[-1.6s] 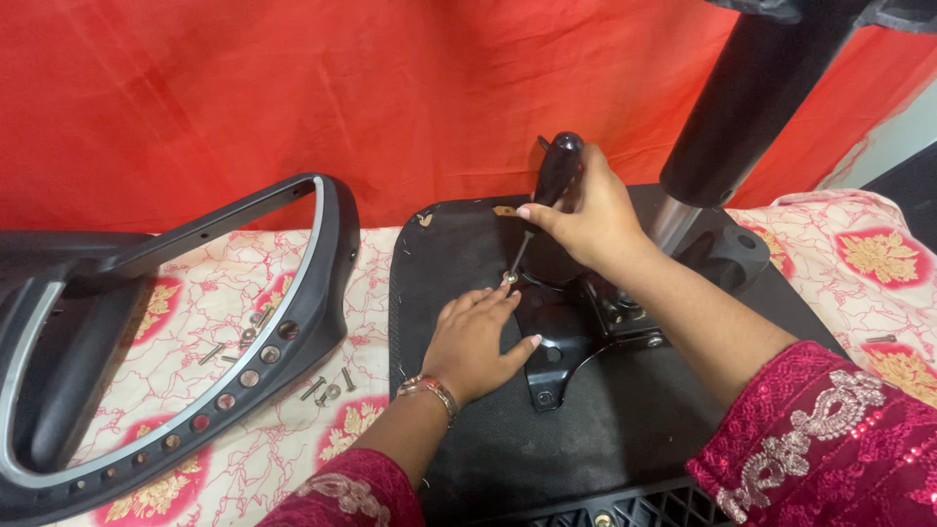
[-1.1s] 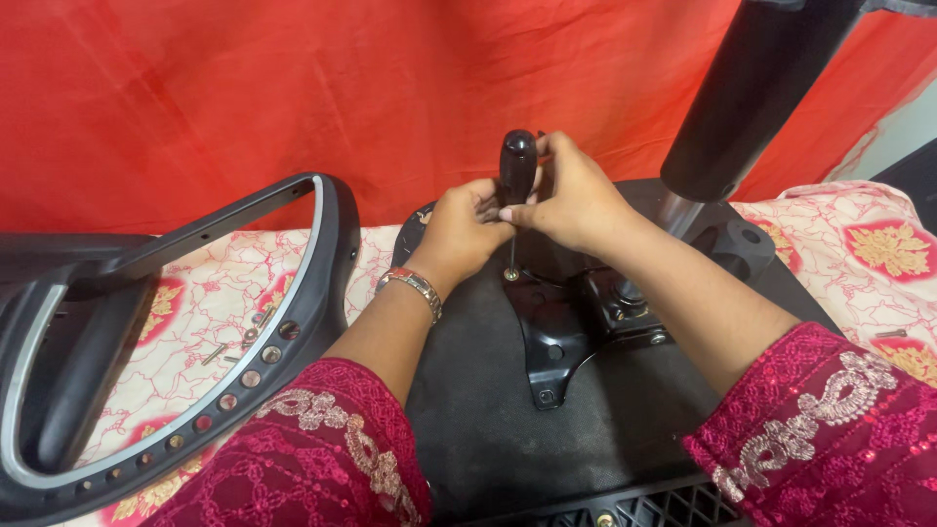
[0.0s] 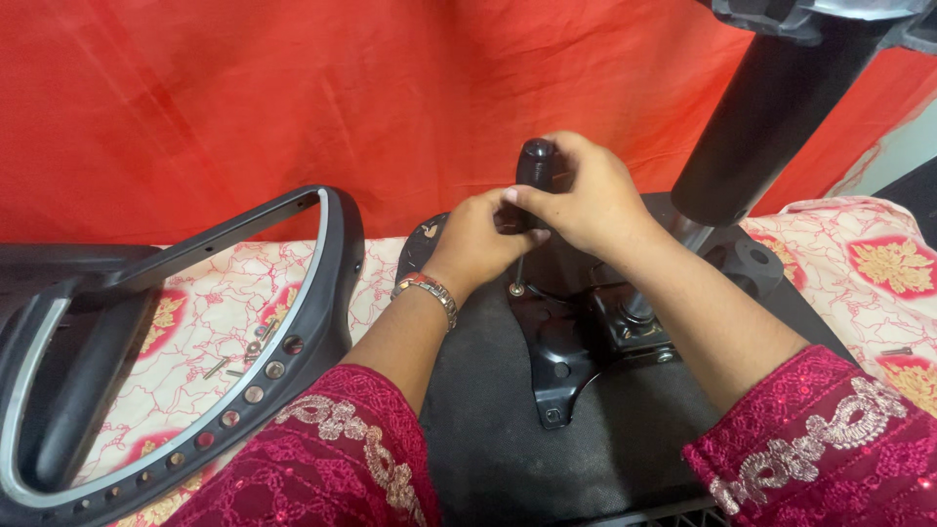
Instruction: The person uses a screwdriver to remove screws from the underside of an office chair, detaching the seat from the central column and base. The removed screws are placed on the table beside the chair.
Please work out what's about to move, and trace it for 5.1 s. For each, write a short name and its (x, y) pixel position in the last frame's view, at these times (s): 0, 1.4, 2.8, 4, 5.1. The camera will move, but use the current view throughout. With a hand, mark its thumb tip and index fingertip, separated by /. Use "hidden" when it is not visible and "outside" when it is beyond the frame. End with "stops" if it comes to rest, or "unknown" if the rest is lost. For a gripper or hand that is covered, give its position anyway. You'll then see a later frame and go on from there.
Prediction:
black-handled screwdriver: (529, 205) (529, 200) (537, 196) (526, 197) (459, 278)
left hand: (542, 234)/(527, 219) (535, 230)/(514, 224) (540, 227)/(517, 217) (538, 230)/(521, 218) (472, 261)/(471, 282)
right hand: (515, 199)/(539, 157) (513, 217)/(543, 183) (514, 208)/(545, 165) (530, 213)/(522, 156) (518, 282)/(530, 269)

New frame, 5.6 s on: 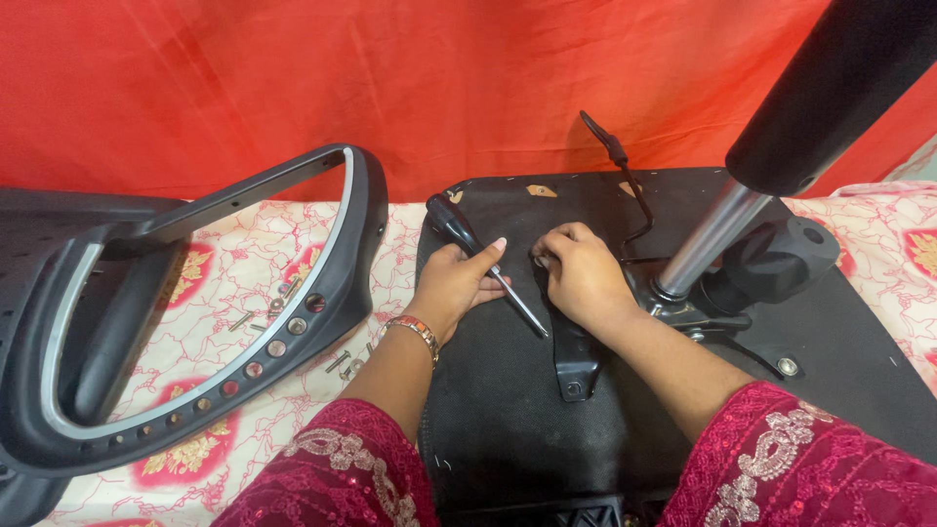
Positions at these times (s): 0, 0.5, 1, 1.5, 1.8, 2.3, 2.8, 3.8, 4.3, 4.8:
right hand: (547, 259)/(538, 251) (532, 261)/(554, 249) (539, 261)/(535, 251) (534, 267)/(553, 251) (545, 262)/(533, 244) (535, 267)/(557, 252) (543, 262)/(544, 251) (535, 267)/(552, 247) (535, 264)/(548, 253) (544, 256)/(528, 251)

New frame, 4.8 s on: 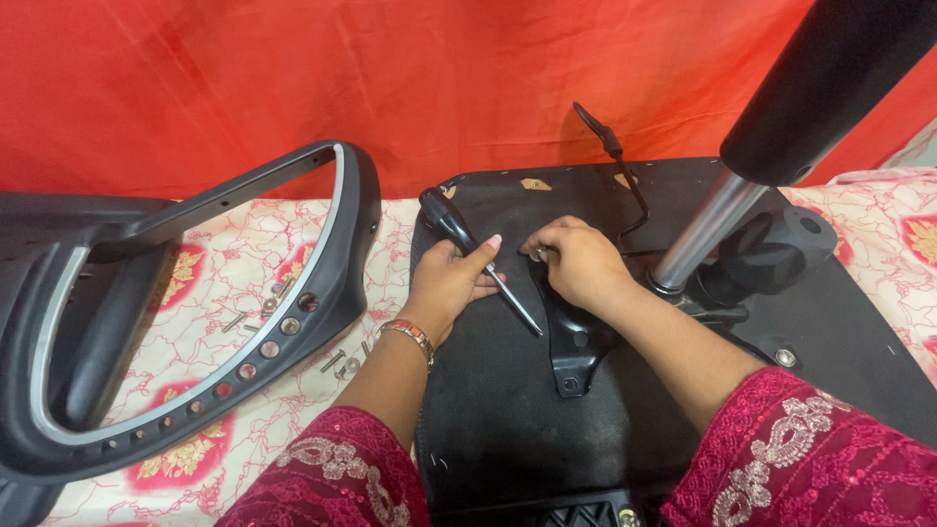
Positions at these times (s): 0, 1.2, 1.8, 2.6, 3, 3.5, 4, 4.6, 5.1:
black-handled screwdriver: (474, 255) (472, 256) (485, 273) (518, 279) stops
silver screw with washer: (537, 255) (538, 250) (537, 250) (511, 271) (499, 292) (488, 308) (356, 357) (361, 361) (361, 366)
left hand: (494, 240)/(485, 256) (492, 240)/(484, 257) (510, 258)/(476, 254) (502, 268)/(504, 264) (484, 294)/(491, 283) (476, 305)/(483, 292) (369, 343)/(358, 338) (369, 382)/(363, 354) (368, 376)/(361, 357)
right hand: (539, 252)/(523, 247) (539, 256)/(531, 246) (535, 252)/(538, 242) (507, 276)/(509, 267) (506, 292)/(502, 275) (494, 316)/(496, 285) (500, 333)/(500, 324) (505, 337)/(505, 328) (524, 327)/(530, 313)

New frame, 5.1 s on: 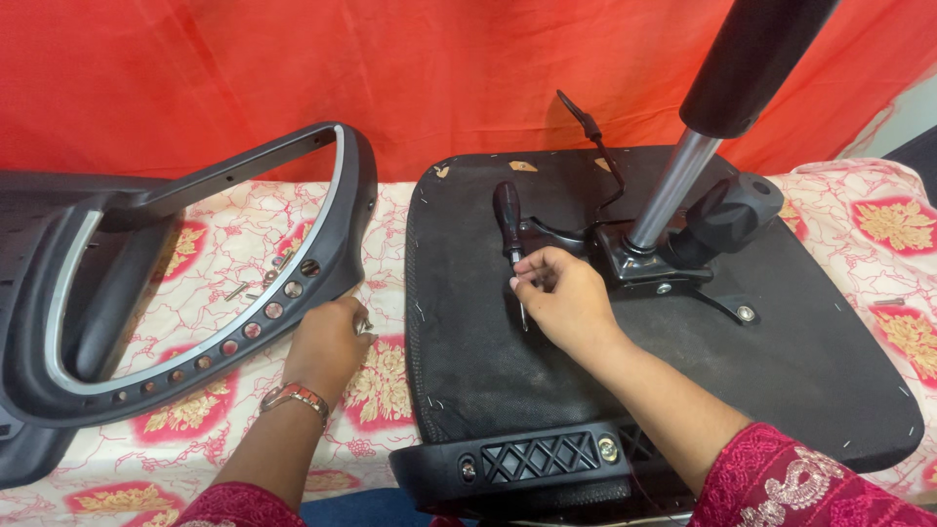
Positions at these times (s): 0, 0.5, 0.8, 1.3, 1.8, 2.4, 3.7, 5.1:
black-handled screwdriver: (512, 246) (511, 245) (513, 246) (510, 259) (524, 231) (603, 236) (830, 231) (852, 241)
left hand: (369, 334)/(362, 318) (359, 345)/(348, 321) (389, 311)/(377, 298) (490, 253)/(478, 258) (526, 250)/(522, 245) (548, 297)/(534, 245) (696, 320)/(716, 294) (726, 339)/(736, 308)
right hand: (514, 282)/(520, 271) (502, 303)/(527, 277) (512, 305)/(526, 272) (503, 315)/(496, 303) (518, 307)/(513, 283) (602, 216)/(601, 204) (836, 204)/(842, 196) (841, 220)/(851, 202)

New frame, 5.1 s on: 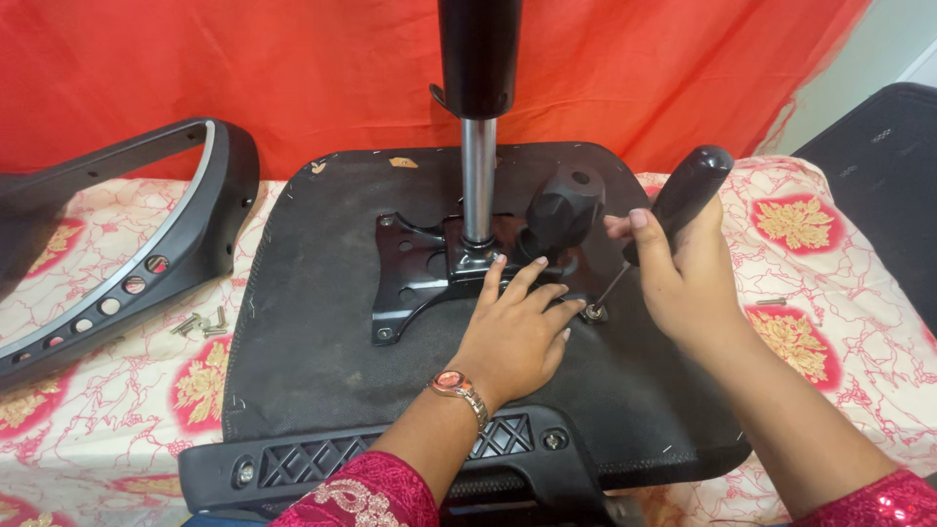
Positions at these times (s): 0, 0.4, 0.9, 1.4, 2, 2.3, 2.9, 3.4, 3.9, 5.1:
black-handled screwdriver: (651, 231) (648, 227) (634, 227) (629, 221) (621, 221) (634, 224) (631, 221) (641, 222) stops
left hand: (563, 334)/(577, 304) (561, 337)/(576, 303) (574, 323)/(572, 287) (629, 257)/(638, 213) (632, 256)/(612, 236) (635, 263)/(621, 238) (643, 257)/(618, 238) (654, 260)/(627, 237) (656, 260)/(627, 240) (650, 249)/(629, 237)
right hand: (639, 210)/(656, 192) (628, 227)/(649, 192) (616, 237)/(632, 193) (624, 241)/(636, 188) (616, 217)/(651, 179) (607, 220)/(647, 197) (616, 223)/(637, 207) (614, 224)/(638, 196) (627, 224)/(658, 203) (634, 210)/(649, 169)

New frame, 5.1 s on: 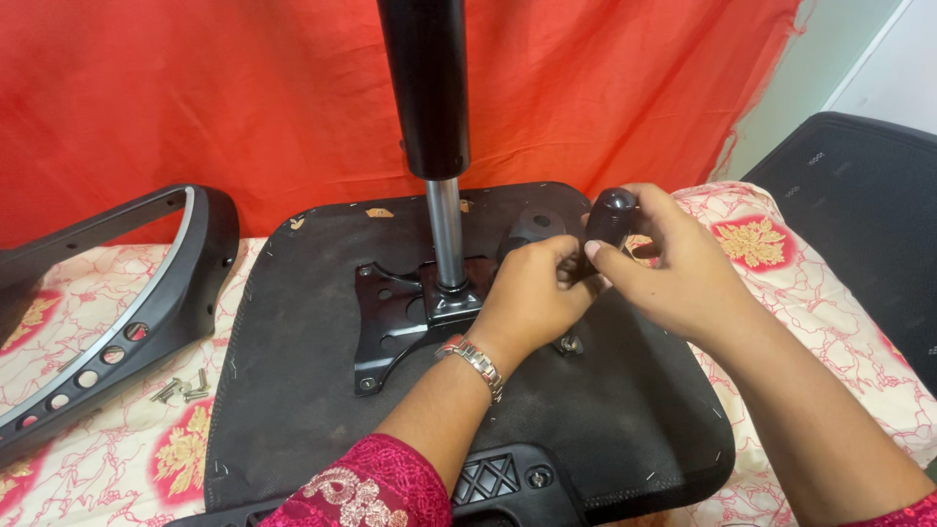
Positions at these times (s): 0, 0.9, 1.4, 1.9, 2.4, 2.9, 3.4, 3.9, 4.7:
right hand: (588, 248)/(599, 209) (588, 255)/(622, 212) (588, 262)/(607, 230) (574, 258)/(601, 212) (576, 248)/(600, 209) (577, 266)/(599, 223) (577, 260)/(600, 231) (579, 257)/(598, 214) (577, 253)/(601, 219)

